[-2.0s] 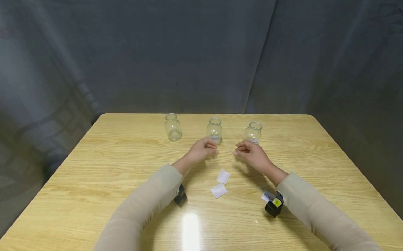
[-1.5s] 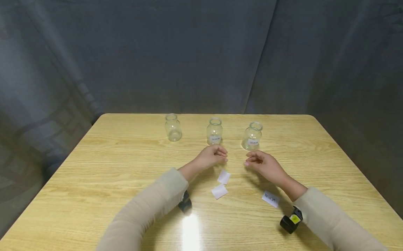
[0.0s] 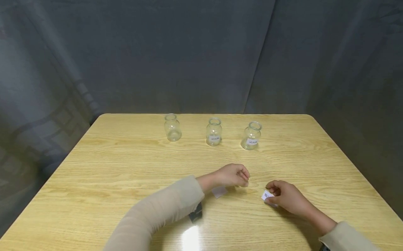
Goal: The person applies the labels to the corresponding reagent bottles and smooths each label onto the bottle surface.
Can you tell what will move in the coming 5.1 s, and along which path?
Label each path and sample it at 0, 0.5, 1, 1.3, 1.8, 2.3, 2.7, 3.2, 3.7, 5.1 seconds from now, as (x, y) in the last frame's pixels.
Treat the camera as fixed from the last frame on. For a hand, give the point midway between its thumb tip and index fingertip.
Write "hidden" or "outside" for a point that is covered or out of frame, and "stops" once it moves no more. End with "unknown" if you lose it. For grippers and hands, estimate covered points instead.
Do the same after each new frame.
white handwritten label: (269, 197) (269, 198) (268, 197) (263, 189) (256, 178) (249, 167) (243, 161) (238, 160) (236, 161) (231, 155)
left hand: (252, 184) (254, 189) (258, 189) (259, 182) (255, 175) (248, 164) (241, 158) (233, 157) (230, 161) (224, 159)
right hand: (269, 197) (272, 200) (271, 196) (266, 186) (259, 176) (253, 166) (248, 159) (243, 157) (240, 159) (234, 158)

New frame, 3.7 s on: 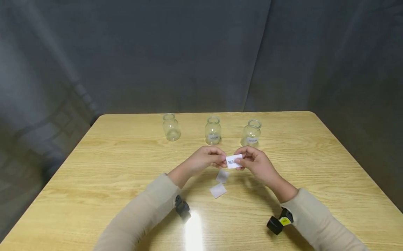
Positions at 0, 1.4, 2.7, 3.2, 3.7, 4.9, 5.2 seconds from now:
white handwritten label: (234, 161) (229, 155) (226, 158) (226, 163) (225, 164) (221, 163) (221, 164)
left hand: (228, 160) (222, 158) (222, 160) (221, 160) (221, 163) (221, 163) (223, 166)
right hand: (238, 159) (232, 158) (230, 156) (229, 160) (227, 162) (223, 165) (223, 166)

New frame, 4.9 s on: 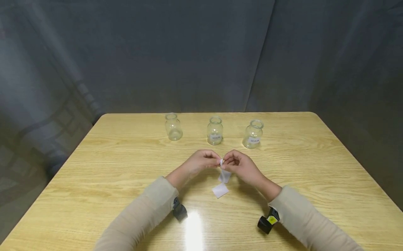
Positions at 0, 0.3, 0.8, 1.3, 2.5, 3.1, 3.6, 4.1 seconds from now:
white handwritten label: (223, 163) (224, 163) (224, 166) (222, 169) (222, 163) (212, 162) (204, 153) (196, 149)
white label backing paper: hidden hidden (220, 166) (215, 168) (205, 174) (207, 181) stops
left hand: (223, 163) (225, 165) (220, 164) (215, 165) (207, 169) (208, 162) (200, 154) (191, 150)
right hand: (225, 165) (225, 166) (226, 165) (225, 170) (227, 162) (216, 160) (211, 153) (202, 148)

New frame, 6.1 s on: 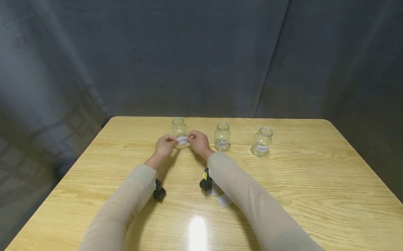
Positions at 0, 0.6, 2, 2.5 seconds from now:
right hand: (188, 139) (186, 136) (186, 130) (187, 132)

